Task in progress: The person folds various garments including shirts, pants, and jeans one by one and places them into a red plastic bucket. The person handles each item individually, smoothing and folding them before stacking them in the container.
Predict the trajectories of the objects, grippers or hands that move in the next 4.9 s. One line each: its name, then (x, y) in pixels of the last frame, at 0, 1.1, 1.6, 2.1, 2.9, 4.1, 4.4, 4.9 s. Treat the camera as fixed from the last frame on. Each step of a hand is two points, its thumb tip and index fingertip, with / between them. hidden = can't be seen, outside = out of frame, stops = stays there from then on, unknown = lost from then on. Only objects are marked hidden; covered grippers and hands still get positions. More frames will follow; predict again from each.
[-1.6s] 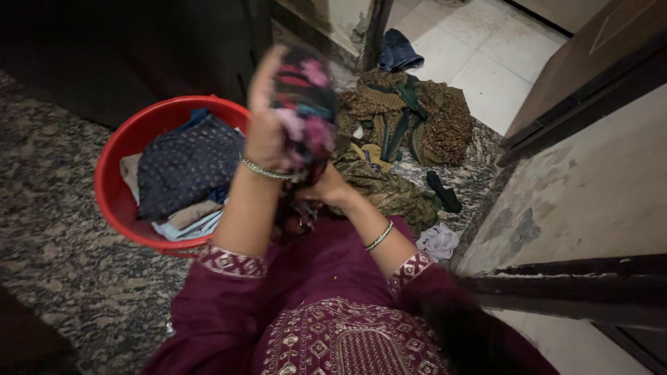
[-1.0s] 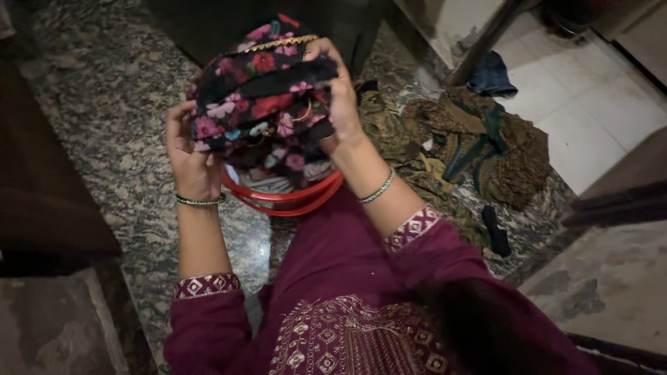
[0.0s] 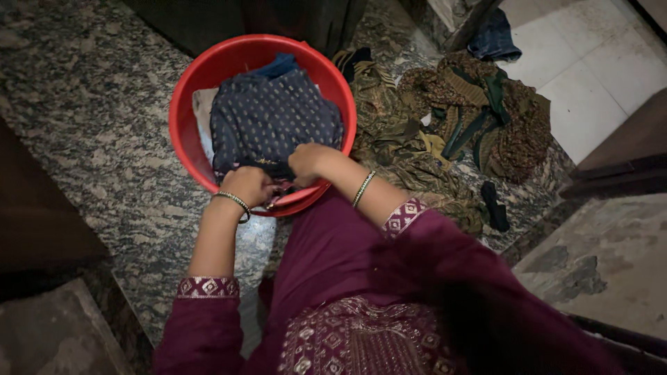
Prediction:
blue denim shorts with cartoon patch: (493, 39) (493, 39) (493, 39) (511, 46) (454, 157) (292, 136) (277, 99) (257, 113)
left hand: (276, 190)/(268, 192) (438, 116)/(431, 88) (380, 154)/(382, 123) (375, 146)/(383, 118) (456, 107)/(470, 106) (238, 166)/(187, 118) (196, 102)/(148, 85) (260, 119)/(228, 97)
right hand: (298, 183)/(305, 171) (491, 102)/(500, 93) (483, 62)/(489, 49) (561, 29)/(572, 24) (636, 40)/(584, 33) (352, 114)/(352, 102) (322, 30)/(326, 20) (273, 137)/(266, 103)

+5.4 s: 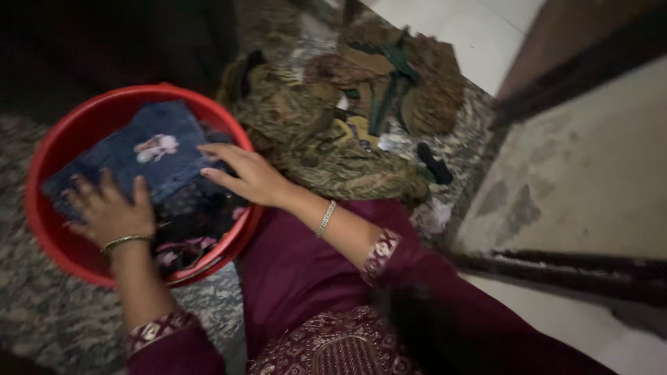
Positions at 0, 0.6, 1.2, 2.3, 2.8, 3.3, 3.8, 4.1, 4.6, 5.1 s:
pale pink camisole: (432, 216) (435, 211) (450, 151) (419, 122) (389, 159) (409, 102) (379, 212) (386, 166) (374, 167) (395, 161)
left hand: (138, 179)/(99, 169) (366, 142)/(354, 114) (403, 150)/(399, 150) (365, 116)/(364, 93) (314, 65)/(313, 58) (280, 75)/(297, 50) (313, 236)/(317, 228) (320, 145)/(332, 157) (332, 163)/(329, 151) (346, 155)/(351, 146)
right hand: (211, 174)/(207, 148) (432, 213)/(432, 208) (482, 180)/(467, 177) (452, 87)/(455, 80) (405, 128)/(422, 99) (500, 88)/(507, 78) (442, 249)/(446, 236) (455, 171)/(435, 157) (415, 180)/(417, 168) (439, 156)/(438, 145)

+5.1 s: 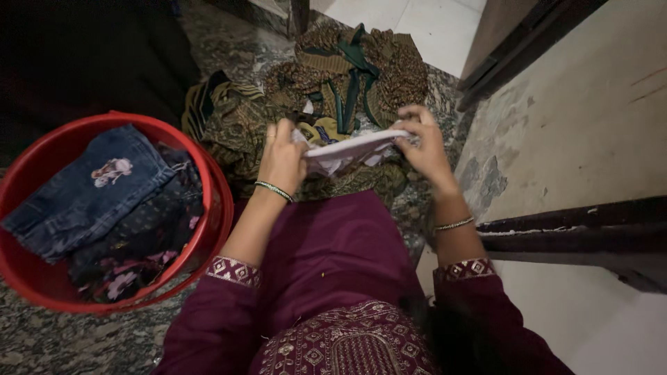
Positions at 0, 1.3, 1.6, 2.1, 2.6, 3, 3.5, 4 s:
pale pink camisole: (349, 151) (198, 190) (119, 213) (127, 255) (135, 253) (142, 234) (122, 246) (122, 246)
left hand: (302, 154)/(305, 144) (157, 227)/(154, 158) (37, 285)/outside (87, 294)/(38, 286) (172, 276)/(94, 249) (154, 242)/(98, 226) (208, 136)/(155, 108) (209, 141)/(170, 115)
right hand: (394, 141)/(390, 130) (200, 208)/(186, 151) (182, 197)/(169, 181) (154, 244)/(113, 208) (178, 274)/(123, 218) (180, 211)/(167, 171) (309, 123)/(311, 118) (306, 124)/(316, 124)

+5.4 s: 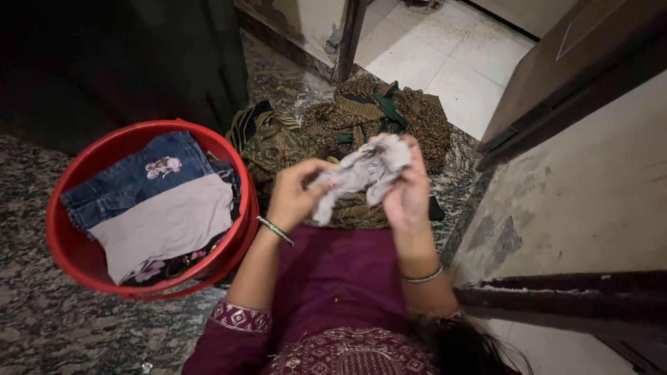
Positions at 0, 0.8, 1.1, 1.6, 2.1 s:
off-white camisole: (363, 172) (371, 181) (317, 209) (319, 202) (337, 209)
left hand: (332, 180)/(331, 164) (339, 192)/(347, 192) (319, 179)/(326, 184) (281, 173)/(276, 169) (266, 193)/(266, 178)
right hand: (402, 160)/(400, 142) (411, 155)/(405, 146) (343, 206)/(343, 176) (357, 173)/(359, 175) (427, 159)/(426, 139)

